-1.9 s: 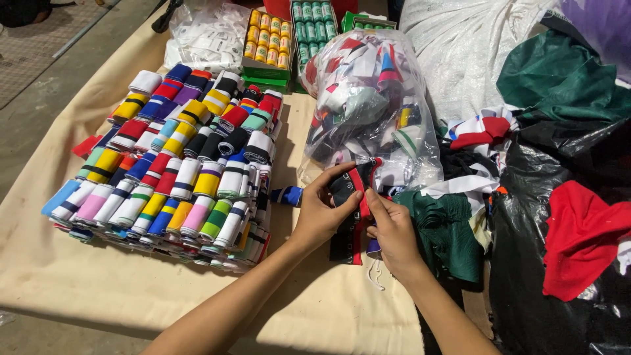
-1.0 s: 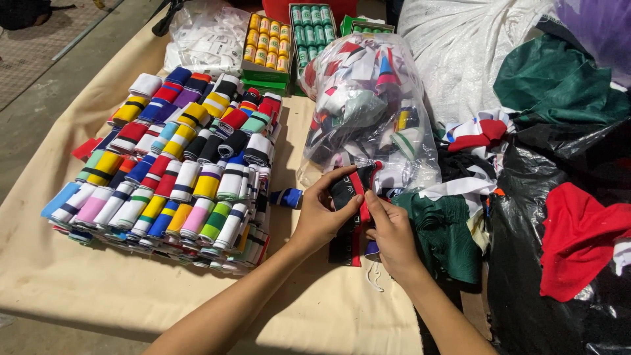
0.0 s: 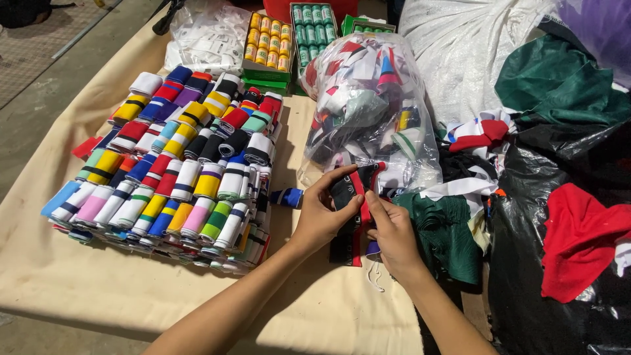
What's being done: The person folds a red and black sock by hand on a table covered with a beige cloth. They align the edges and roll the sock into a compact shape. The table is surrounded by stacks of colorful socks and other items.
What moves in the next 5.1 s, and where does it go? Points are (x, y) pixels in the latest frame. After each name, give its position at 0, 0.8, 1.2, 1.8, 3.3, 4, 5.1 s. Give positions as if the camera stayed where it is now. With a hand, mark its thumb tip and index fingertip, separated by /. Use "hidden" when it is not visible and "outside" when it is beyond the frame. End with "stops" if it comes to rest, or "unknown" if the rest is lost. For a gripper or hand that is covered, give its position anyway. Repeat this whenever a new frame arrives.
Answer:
purple-handled thread snips: hidden hidden hidden (373, 205) (372, 206) (372, 206) (386, 207)
right hand: (366, 188)/(356, 206) (368, 189)/(361, 210) (367, 186)/(357, 206) (369, 192)/(365, 217) (368, 192)/(361, 210) (368, 195)/(360, 208) (354, 198)/(363, 203)

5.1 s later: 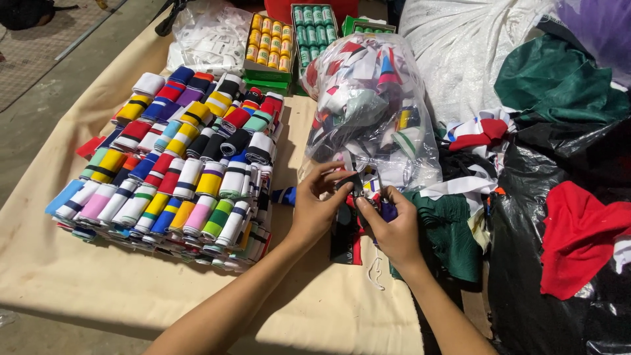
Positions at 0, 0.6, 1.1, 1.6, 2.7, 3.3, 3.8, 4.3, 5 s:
purple-handled thread snips: (386, 205) (390, 198) (386, 198) (389, 198) (395, 196) (388, 197) (392, 194) (386, 199) (368, 210)
left hand: (354, 183)/(345, 159) (355, 184)/(346, 167) (344, 197)/(348, 165) (345, 178)/(344, 171) (356, 187)/(353, 171) (335, 172)/(336, 159) (358, 190)/(341, 161) (354, 190)/(349, 172) (345, 181)/(334, 163)
right hand: (354, 197)/(363, 201) (370, 192)/(371, 195) (368, 191)/(370, 186) (367, 192)/(375, 188) (373, 188)/(378, 189) (376, 190)/(384, 180) (376, 187)/(389, 178) (374, 190)/(387, 181) (362, 201)/(355, 199)

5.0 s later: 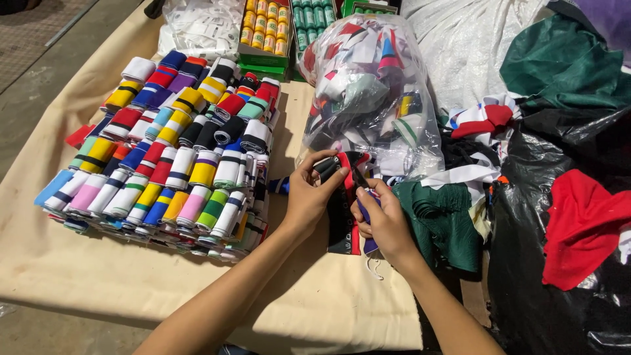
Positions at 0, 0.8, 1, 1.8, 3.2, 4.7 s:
left hand: (343, 170)/(332, 151) (353, 175)/(339, 148) (353, 173)/(339, 148) (351, 174)/(338, 147) (353, 176)/(339, 147) (356, 178)/(343, 147)
right hand: (361, 190)/(354, 188) (368, 176)/(360, 204) stops

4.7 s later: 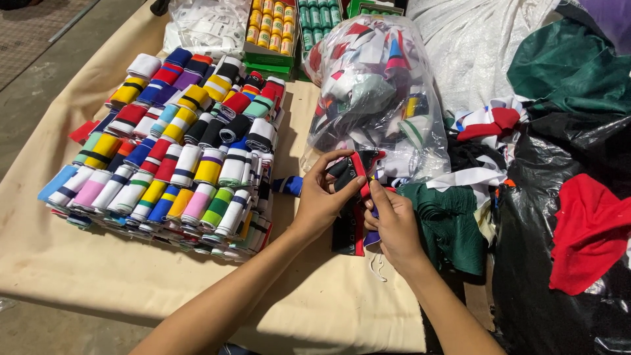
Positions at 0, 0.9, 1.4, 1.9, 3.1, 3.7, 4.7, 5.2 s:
left hand: (362, 179)/(349, 148) (363, 182)/(352, 149) (362, 180)/(350, 148) (363, 180)/(352, 148) (366, 181)/(357, 153) (348, 170)/(337, 144) (350, 174)/(339, 140) (358, 178)/(350, 145)

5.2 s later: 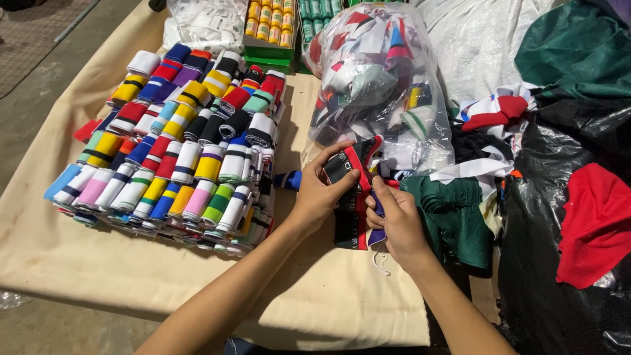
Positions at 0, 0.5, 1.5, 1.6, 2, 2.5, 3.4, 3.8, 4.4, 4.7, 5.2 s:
left hand: (358, 170)/(349, 137) (363, 175)/(354, 140) (362, 174)/(353, 139) (362, 176)/(353, 141) (364, 178)/(355, 140) (365, 179)/(356, 140) (366, 180)/(359, 139) (368, 181)/(361, 140) (369, 186)/(363, 145) (361, 166)/(362, 145) (361, 171)/(351, 140)

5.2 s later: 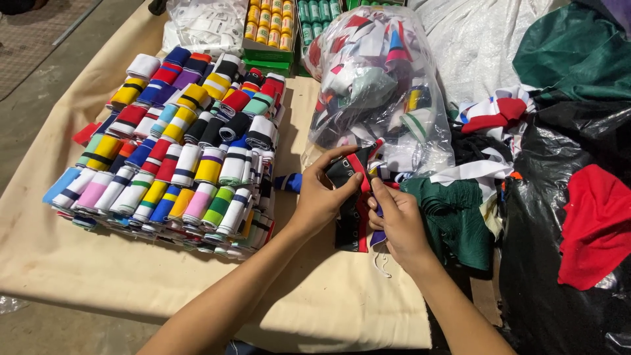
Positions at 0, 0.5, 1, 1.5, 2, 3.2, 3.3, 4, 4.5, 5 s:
left hand: (362, 175)/(352, 143) (365, 179)/(359, 147) (364, 178)/(359, 147) (367, 181)/(361, 147) (366, 181)/(360, 147) (368, 185)/(363, 149) (369, 185)/(363, 149) (370, 186)/(364, 149) (370, 188)/(365, 149) (366, 181)/(366, 150)

